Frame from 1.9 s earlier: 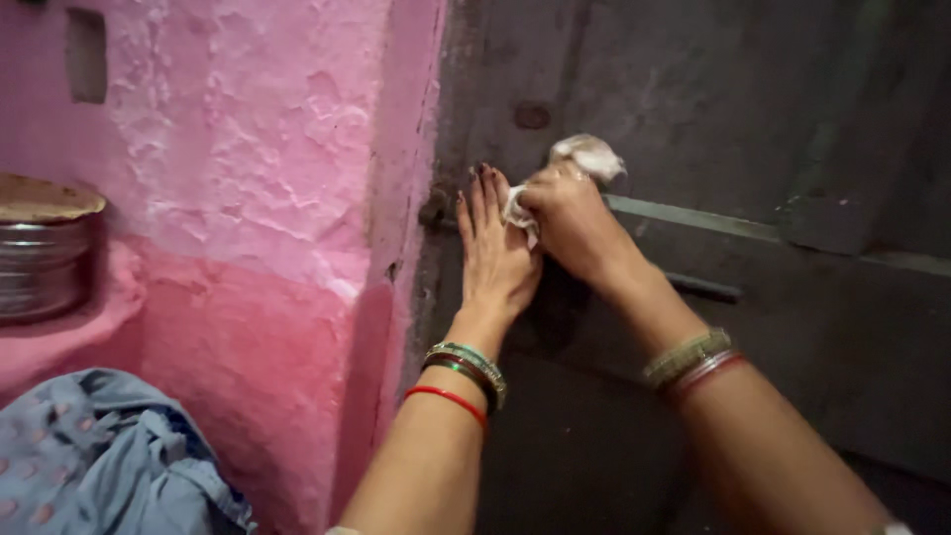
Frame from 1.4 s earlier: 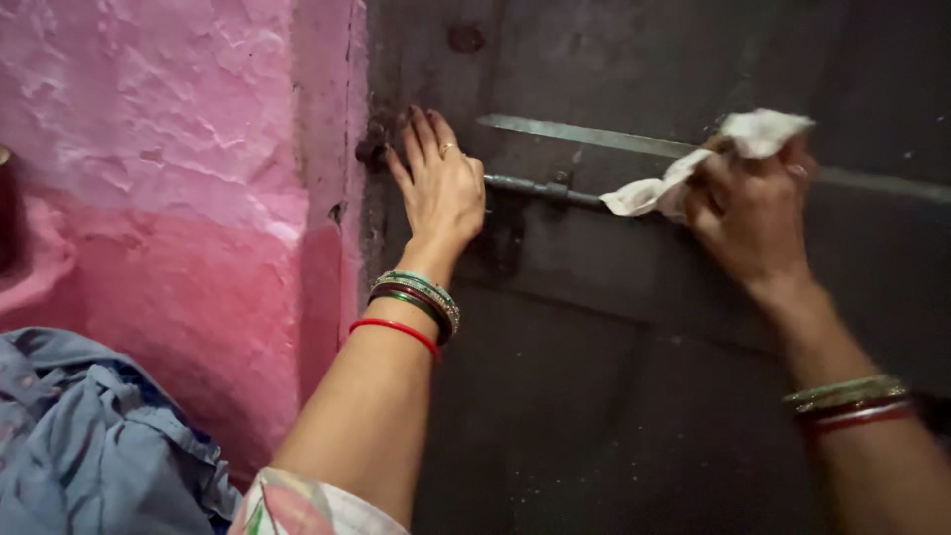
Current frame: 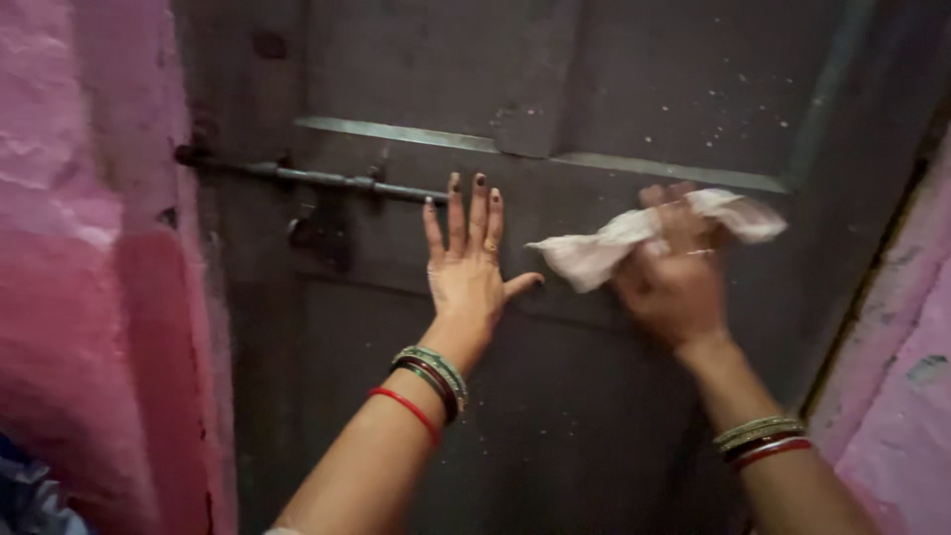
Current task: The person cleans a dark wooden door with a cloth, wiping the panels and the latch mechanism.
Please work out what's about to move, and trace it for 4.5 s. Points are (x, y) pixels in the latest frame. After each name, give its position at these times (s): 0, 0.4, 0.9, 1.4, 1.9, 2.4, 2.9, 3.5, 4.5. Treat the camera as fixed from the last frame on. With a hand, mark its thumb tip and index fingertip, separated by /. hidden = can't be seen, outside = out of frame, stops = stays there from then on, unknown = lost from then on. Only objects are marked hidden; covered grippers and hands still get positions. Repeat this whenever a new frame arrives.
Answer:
white cleaning cloth: (651, 229) (605, 298) (750, 321) (674, 342) (622, 332) (563, 335) (561, 344) (537, 335) (533, 468)
left hand: (534, 283)/(495, 187) (530, 282)/(507, 218) (514, 309)/(500, 247) (510, 307)/(496, 250) (513, 308)/(498, 252) (515, 309)/(498, 252) (515, 311)/(499, 254) (509, 321)/(496, 269) (484, 460)/(466, 391)
right hand: (625, 260)/(638, 234) (563, 309)/(592, 266) (702, 320)/(759, 301) (664, 368)/(673, 371) (604, 364)/(603, 347) (512, 361)/(516, 332) (571, 373)/(568, 343) (522, 350)/(523, 333) (518, 506)/(504, 475)

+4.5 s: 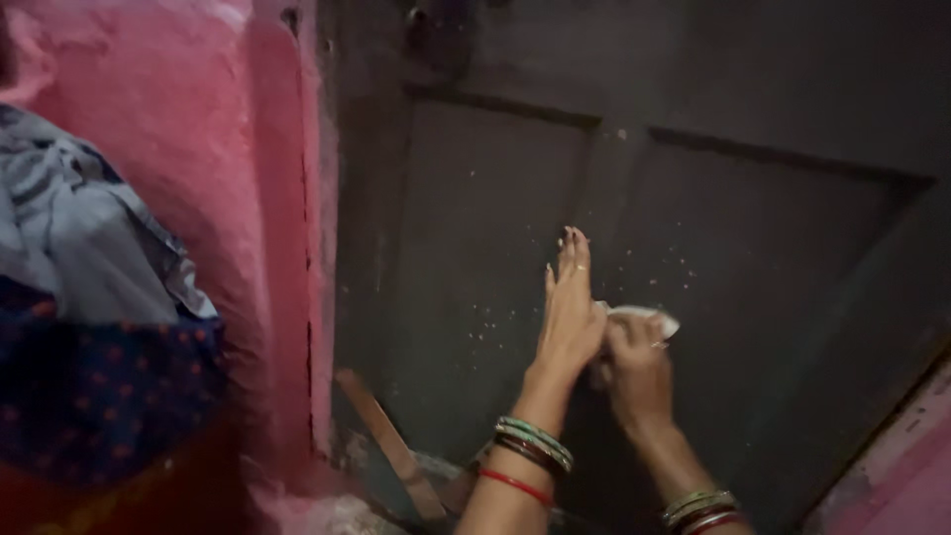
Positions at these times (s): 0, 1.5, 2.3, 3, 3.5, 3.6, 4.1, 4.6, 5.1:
white cleaning cloth: (636, 320) (655, 265) (782, 353) (664, 365) (653, 299) (636, 345) (618, 263) (583, 232) (569, 356)
left hand: (585, 302)/(572, 230) (590, 347)/(597, 307) (630, 366)/(642, 333) (602, 352)/(610, 325) (571, 348)/(582, 332) (566, 344)/(577, 327) (529, 320)/(538, 302) (478, 305)/(488, 287) (472, 303)/(482, 285)
right hand: (614, 357)/(603, 321) (642, 276)/(641, 261) (777, 346)/(778, 340) (651, 382)/(641, 357) (651, 318)/(639, 285) (617, 362)/(609, 337) (620, 290)/(621, 250) (570, 252)/(544, 234) (540, 374)/(519, 353)

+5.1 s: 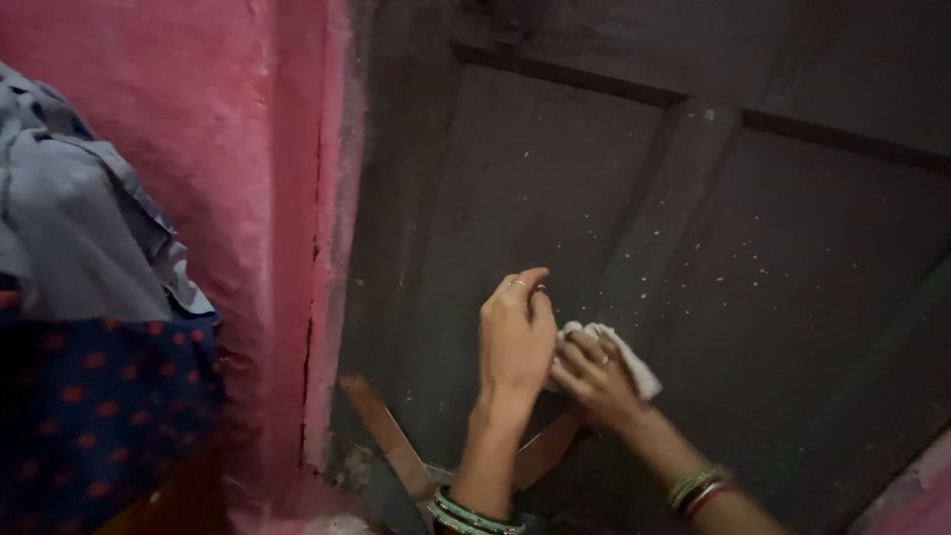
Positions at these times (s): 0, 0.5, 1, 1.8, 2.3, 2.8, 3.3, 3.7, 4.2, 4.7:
white cleaning cloth: (606, 351) (661, 138) (509, 117) (482, 196) (551, 349) (569, 376) (626, 424) (733, 305) (805, 333) (810, 392)
left hand: (533, 289)/(540, 269) (488, 284)/(494, 263) (441, 287)/(447, 268) (411, 290)/(418, 275) (440, 286)/(443, 271) (518, 285)/(519, 271) (586, 309)/(588, 290) (636, 347)/(626, 283) (679, 374)/(681, 307) (734, 381)/(740, 321)
right hand: (573, 371)/(552, 348) (616, 139)/(637, 93) (457, 136)/(447, 94) (478, 211)/(464, 188) (533, 370)/(520, 364) (552, 405)/(535, 389) (610, 431)/(605, 412) (689, 338)/(686, 291) (779, 344)/(794, 327) (826, 390)/(851, 387)

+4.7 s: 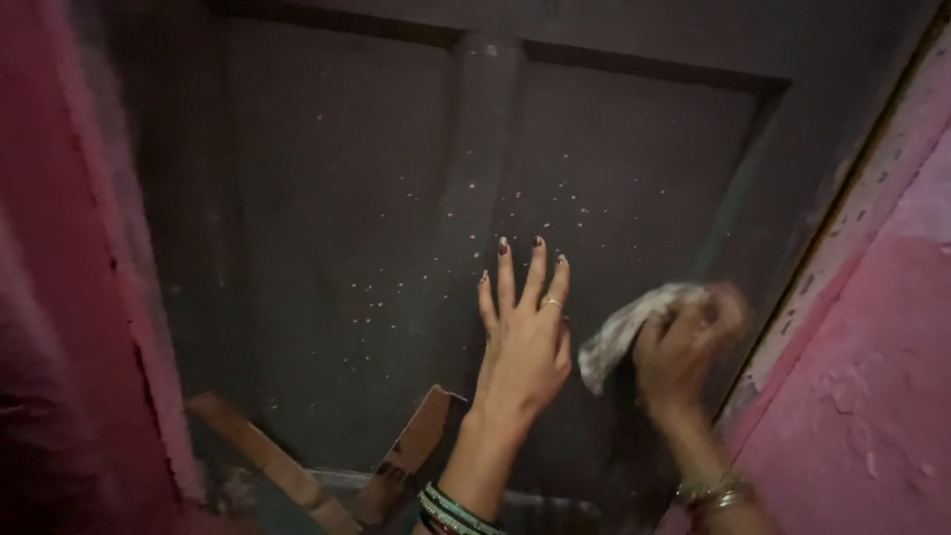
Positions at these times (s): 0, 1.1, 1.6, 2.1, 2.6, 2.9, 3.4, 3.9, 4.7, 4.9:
white cleaning cloth: (648, 317) (662, 429) (529, 430) (500, 368) (531, 403) (469, 446) (478, 468) (571, 510) (552, 479) (466, 459)
left hand: (560, 320)/(558, 259) (595, 341)/(606, 287) (517, 316)/(533, 292) (439, 313)/(454, 292) (460, 326)/(478, 308) (482, 334)/(500, 318) (495, 364)/(512, 344) (491, 360)/(506, 342) (495, 359)/(511, 340) (485, 364)/(502, 346)
right hand: (662, 313)/(678, 305) (685, 414)/(712, 401) (520, 456)/(510, 434) (497, 401)/(488, 368) (541, 396)/(544, 377) (476, 508)/(457, 462) (481, 507)/(465, 483) (590, 517)/(570, 498) (543, 525)/(536, 508) (463, 507)/(450, 490)

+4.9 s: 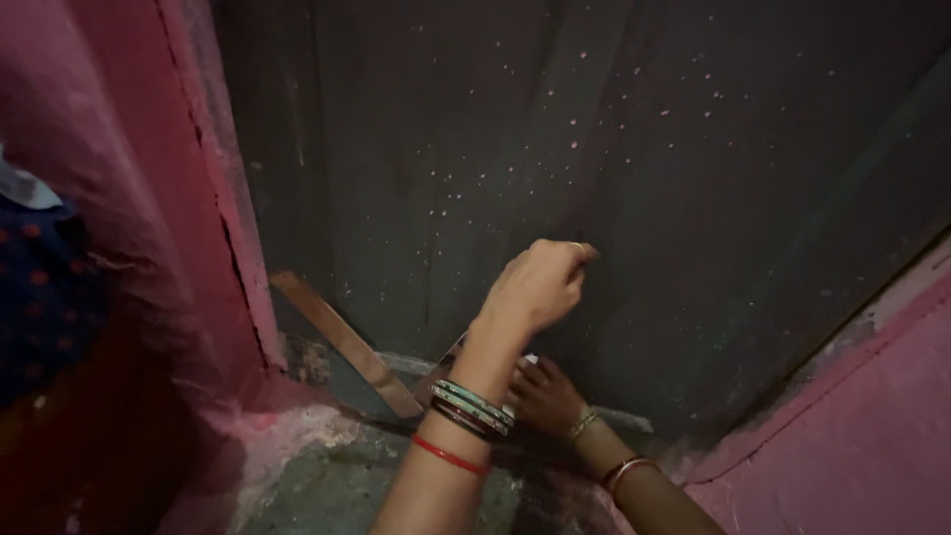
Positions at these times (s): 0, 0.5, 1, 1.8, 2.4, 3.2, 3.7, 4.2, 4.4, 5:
white cleaning cloth: (529, 363) (696, 317) (564, 330) (550, 290) (525, 296) (439, 394) (433, 311) (420, 221) (399, 340) (365, 337)
left hand: (575, 266)/(593, 250) (563, 246)/(578, 228) (519, 231)/(534, 212) (473, 233)/(487, 211) (459, 232)/(475, 210) (433, 232)/(450, 213) (414, 233)/(426, 214) (352, 235)/(364, 219) (335, 232)/(346, 216) (301, 233)/(310, 215)
right hand: (523, 404)/(511, 387) (723, 308)/(716, 299) (580, 325)/(570, 306) (509, 313)/(502, 271) (500, 325)/(496, 308) (459, 404)/(451, 391) (437, 343)/(434, 304) (433, 266)/(430, 249) (399, 368)/(393, 348) (391, 358)/(377, 340)

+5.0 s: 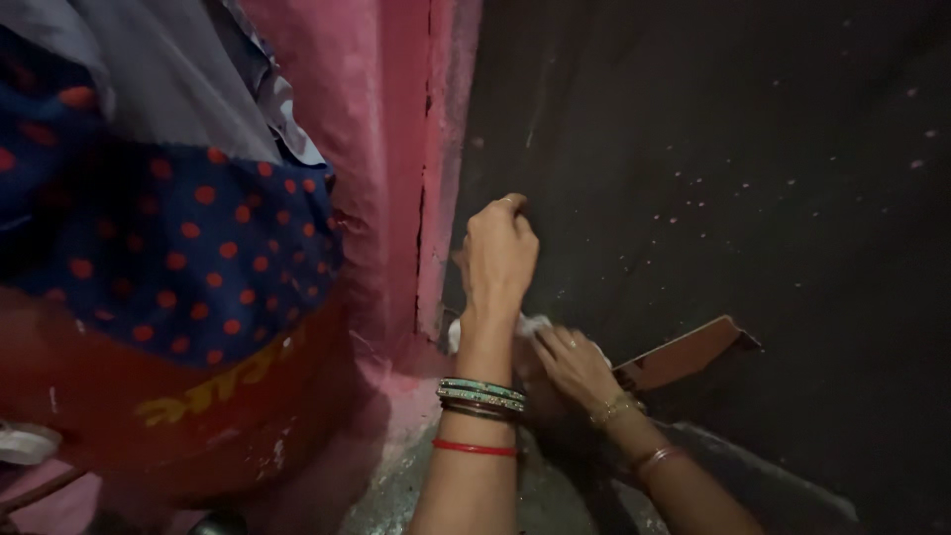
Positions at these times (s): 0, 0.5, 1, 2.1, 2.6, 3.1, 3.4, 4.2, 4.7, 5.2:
white cleaning cloth: (526, 327) (545, 361) (510, 304) (558, 221) (556, 281) (518, 268) (559, 30) (693, 212) (834, 244) outside
left hand: (517, 216)/(523, 198) (524, 227)/(534, 210) (483, 224)/(489, 208) (510, 218)/(520, 198) (496, 208)/(504, 190) (451, 197)/(444, 174) (443, 210)/(437, 189) (579, 195)/(584, 173) (694, 224)/(698, 198) (806, 242)/(816, 221)
right hand: (549, 355)/(537, 333) (557, 372)/(554, 361) (499, 349)/(493, 327) (582, 218)/(576, 205) (573, 309)/(561, 297) (517, 298)/(505, 280) (544, 82)/(535, 44) (704, 230)/(696, 215) (917, 211)/(914, 200) outside

